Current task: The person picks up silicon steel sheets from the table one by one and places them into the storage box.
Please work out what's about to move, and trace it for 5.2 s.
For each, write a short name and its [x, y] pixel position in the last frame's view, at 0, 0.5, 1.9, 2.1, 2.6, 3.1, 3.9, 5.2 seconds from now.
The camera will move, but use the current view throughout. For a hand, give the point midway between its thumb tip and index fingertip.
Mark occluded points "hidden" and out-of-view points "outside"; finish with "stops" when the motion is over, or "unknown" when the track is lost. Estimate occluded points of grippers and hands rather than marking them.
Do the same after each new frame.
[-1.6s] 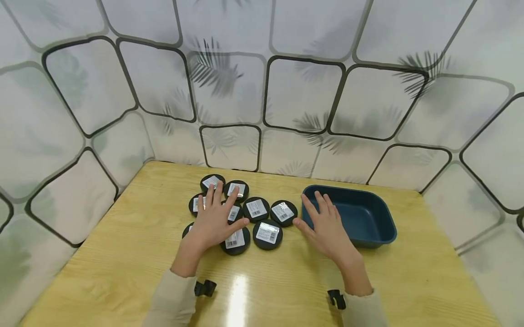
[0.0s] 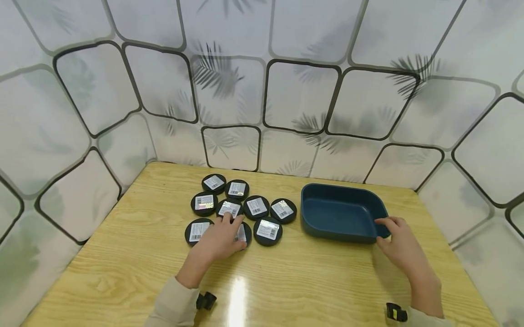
black round disc with white label: [237, 235] [237, 235] [237, 236] [237, 236] [239, 237] [241, 229] [249, 217] [307, 212]
left hand: [245, 230] [246, 232] [244, 233] [244, 234] [245, 234] [246, 225] [254, 212] [310, 208]
right hand: [374, 230] [375, 236] [367, 239] stops

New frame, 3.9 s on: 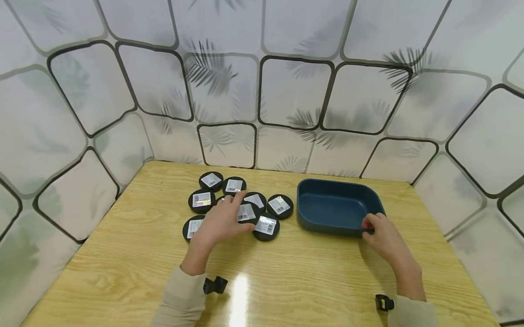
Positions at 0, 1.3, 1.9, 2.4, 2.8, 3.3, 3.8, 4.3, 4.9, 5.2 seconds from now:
black round disc with white label: [245, 213] [302, 207] [306, 207] [310, 204] [312, 205] [312, 209] [314, 211] stops
left hand: [251, 208] [306, 203] [312, 203] [316, 200] [319, 201] [319, 204] [318, 207] [318, 208] [321, 207] [320, 202]

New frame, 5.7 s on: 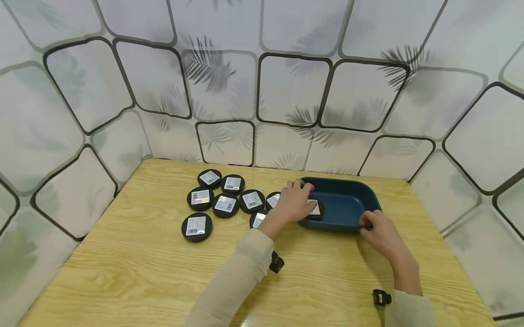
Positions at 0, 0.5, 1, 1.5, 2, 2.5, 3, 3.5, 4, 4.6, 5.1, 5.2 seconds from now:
black round disc with white label: [196, 226] [196, 226] [196, 226] [196, 226] [196, 226] [196, 226] [196, 226] [199, 225] [198, 225] [198, 225] [200, 214] [204, 210]
left hand: [315, 194] [298, 196] [282, 203] [247, 191] [215, 190] [213, 211] [217, 223] [209, 224] [208, 225] [207, 224] [209, 211] [212, 207]

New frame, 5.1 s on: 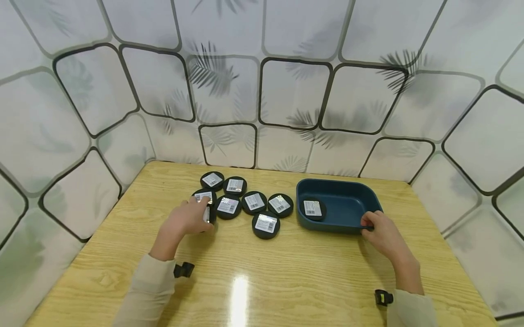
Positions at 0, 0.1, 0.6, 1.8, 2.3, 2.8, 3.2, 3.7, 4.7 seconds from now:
black round disc with white label: [204, 214] [208, 211] [230, 202] [297, 204] [308, 208] [315, 209] stops
left hand: [212, 213] [215, 209] [238, 199] [303, 201] [313, 205] [319, 204] stops

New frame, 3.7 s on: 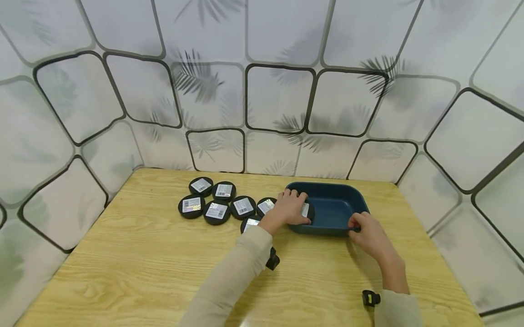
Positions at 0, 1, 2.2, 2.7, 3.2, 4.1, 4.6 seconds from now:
left hand: [309, 208] [310, 208] [307, 206] [302, 202] [275, 203] [243, 199] [216, 197]

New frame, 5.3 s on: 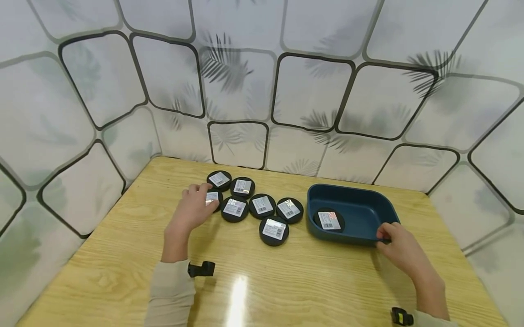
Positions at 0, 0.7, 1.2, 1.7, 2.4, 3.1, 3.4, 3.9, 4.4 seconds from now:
left hand: [213, 193] [215, 204] [216, 210] [215, 207] [212, 195] [213, 196] [213, 196] [208, 195] [208, 190]

